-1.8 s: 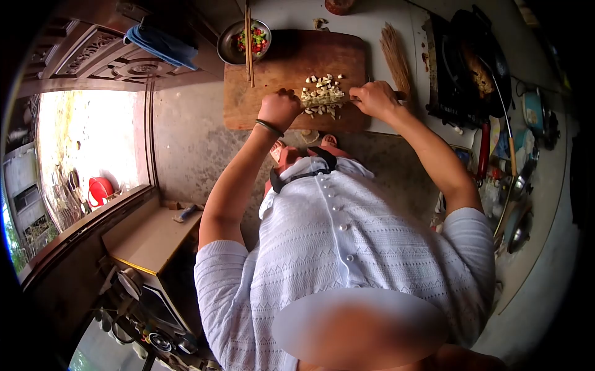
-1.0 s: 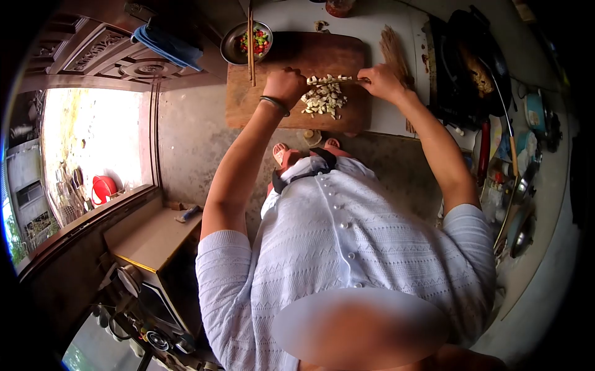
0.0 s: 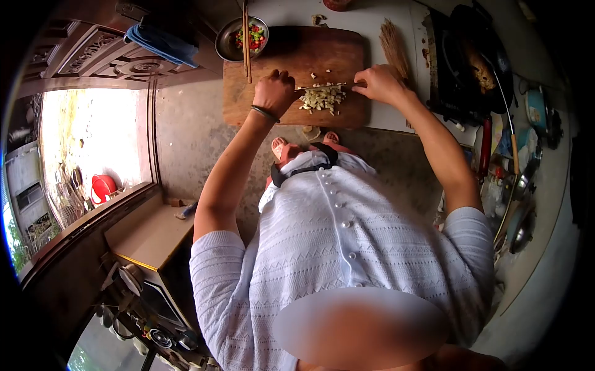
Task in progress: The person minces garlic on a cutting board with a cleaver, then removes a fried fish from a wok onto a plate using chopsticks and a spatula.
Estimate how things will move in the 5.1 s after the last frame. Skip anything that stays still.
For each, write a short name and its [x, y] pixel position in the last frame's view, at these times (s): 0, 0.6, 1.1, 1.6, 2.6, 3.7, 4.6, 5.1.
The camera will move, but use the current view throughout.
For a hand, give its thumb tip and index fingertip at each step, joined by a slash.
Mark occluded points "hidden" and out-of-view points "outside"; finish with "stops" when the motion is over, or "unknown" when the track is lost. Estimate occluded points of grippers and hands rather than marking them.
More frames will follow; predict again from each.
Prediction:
steel cleaver with wooden handle: [333, 88] [320, 82] [327, 101] [328, 94] [325, 85] [332, 97] [329, 105] [330, 102]
left hand: [304, 92]/[292, 84] [322, 123]/[323, 102] [295, 111]/[279, 108] [300, 106]/[282, 105] [298, 103]/[280, 102] [302, 108]/[287, 106] stops
right hand: [355, 90]/[358, 81] [358, 91]/[360, 81] [355, 104]/[356, 95] [355, 94]/[355, 87] [352, 83]/[351, 76] [357, 96]/[358, 90] [356, 108]/[362, 103] [356, 102]/[360, 98]

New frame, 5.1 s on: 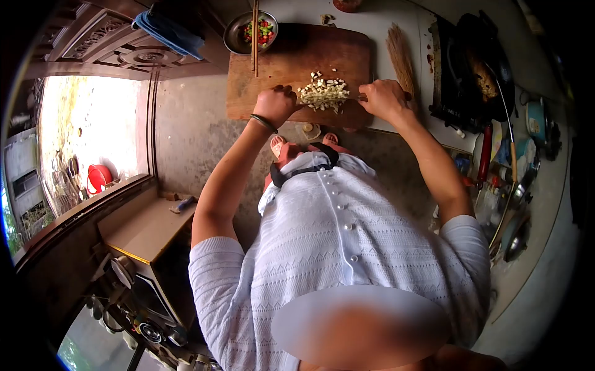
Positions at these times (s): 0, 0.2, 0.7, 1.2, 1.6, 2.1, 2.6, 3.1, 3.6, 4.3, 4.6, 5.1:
steel cleaver with wooden handle: [335, 100] [337, 98] [332, 107] [332, 104] [332, 101] [332, 92] [332, 85] [332, 87] [330, 81] [330, 109] [334, 86] [333, 93]
right hand: [361, 102]/[365, 97] [359, 98]/[364, 95] [355, 110]/[359, 104] [355, 106]/[359, 100] [356, 103]/[357, 96] [357, 96]/[358, 89] [359, 83]/[358, 76] [358, 88]/[359, 81] [358, 82]/[358, 78] [353, 110]/[358, 104] [358, 88]/[362, 83] [359, 94]/[362, 86]

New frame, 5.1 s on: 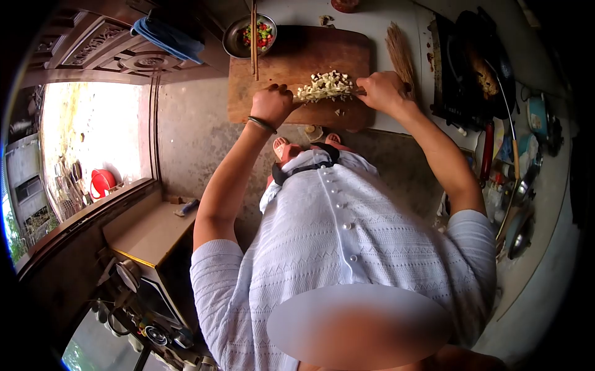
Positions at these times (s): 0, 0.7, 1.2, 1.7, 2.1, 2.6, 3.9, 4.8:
steel cleaver with wooden handle: [333, 95] [334, 89] [334, 83] [331, 78] [333, 85] [330, 78] [343, 73] [335, 92]
left hand: [301, 102]/[285, 100] [307, 103]/[291, 101] [307, 96]/[289, 96] [306, 95]/[288, 94] [305, 99]/[289, 96] [304, 95]/[288, 93] [318, 86]/[300, 85] [306, 101]/[287, 100]
right hand: [359, 95]/[362, 87] [359, 88]/[360, 83] [361, 82]/[360, 76] [360, 78]/[359, 73] [361, 85]/[361, 80] [361, 73]/[359, 70] [364, 72]/[370, 67] [362, 91]/[366, 85]

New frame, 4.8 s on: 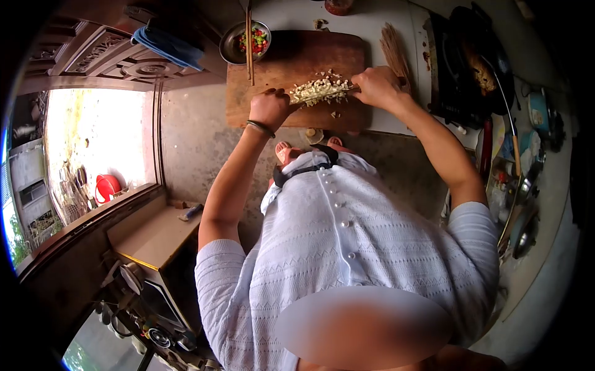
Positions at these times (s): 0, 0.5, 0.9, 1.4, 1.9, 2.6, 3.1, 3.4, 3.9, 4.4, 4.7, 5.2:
steel cleaver with wooden handle: [329, 95] [329, 94] [328, 91] [329, 91] [330, 95] [329, 102] [325, 96] [328, 91] [330, 98] [329, 98] [331, 100] [342, 75]
left hand: [300, 105]/[282, 104] [298, 105]/[283, 102] [299, 102]/[284, 100] [299, 103]/[285, 101] [300, 107]/[287, 103] [296, 114]/[284, 111] [296, 109]/[282, 107] [301, 108]/[284, 107] [298, 110]/[285, 107] [297, 109]/[284, 106] [301, 108]/[287, 105] [321, 65]/[314, 62]
right hand: [355, 93]/[359, 86] [352, 94]/[355, 88] [354, 89]/[358, 84] [356, 90]/[359, 83] [356, 97]/[359, 91] [353, 106]/[358, 101] [354, 92]/[355, 87] [353, 91]/[354, 85] [355, 97]/[357, 92] [354, 99]/[356, 93] [353, 101]/[357, 95] [363, 95]/[374, 96]

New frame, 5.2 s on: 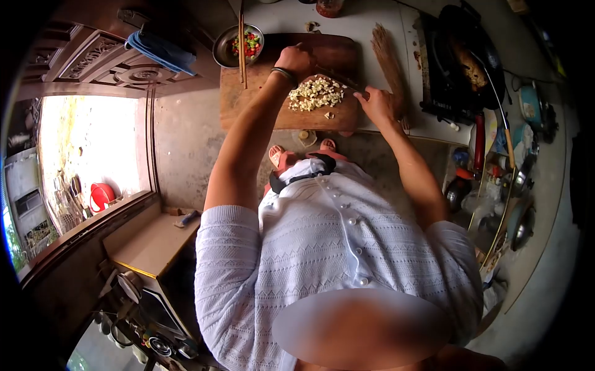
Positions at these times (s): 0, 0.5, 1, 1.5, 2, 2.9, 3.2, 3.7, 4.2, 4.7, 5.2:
steel cleaver with wooden handle: [335, 76] [321, 100] [320, 90] [323, 97] [323, 92] [331, 103] [333, 100] [332, 96] [333, 99] [323, 109] [324, 95]
left hand: [313, 67]/[306, 63] [289, 106]/[278, 102] [291, 102]/[278, 102] [293, 106]/[281, 103] [294, 102]/[280, 99] [300, 110]/[290, 104] [302, 106]/[291, 103] [304, 104]/[291, 103] [304, 107]/[292, 104] [293, 114]/[278, 112] [294, 103]/[279, 102]
right hand: [356, 94]/[366, 95] [341, 104]/[349, 100] [346, 90]/[347, 85] [344, 99]/[349, 93] [344, 91]/[348, 87] [352, 106]/[357, 103] [351, 101]/[357, 97] [352, 96]/[357, 92] [351, 100]/[357, 96] [344, 110]/[349, 105] [343, 97]/[349, 92]

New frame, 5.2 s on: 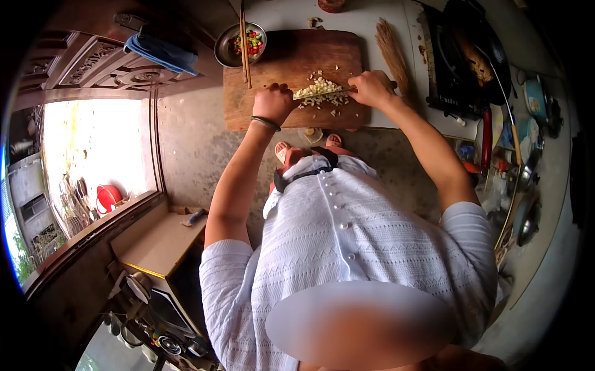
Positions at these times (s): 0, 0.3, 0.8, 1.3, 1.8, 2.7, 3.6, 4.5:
steel cleaver with wooden handle: [329, 93] [328, 88] [329, 103] [327, 95] [330, 94] [325, 96] [312, 107] [317, 108]
left hand: [299, 102]/[284, 101] [300, 100]/[284, 99] [294, 110]/[284, 104] [299, 106]/[286, 103] [299, 104]/[290, 100] [294, 106]/[283, 101] [276, 181]/[276, 176] [354, 212]/[347, 202]
right hand: [349, 94]/[355, 89] [350, 88]/[352, 80] [349, 107]/[355, 104] [351, 98]/[355, 92] [355, 96]/[358, 89] [353, 101]/[357, 94] [358, 120]/[356, 110] [421, 234]/[421, 230]

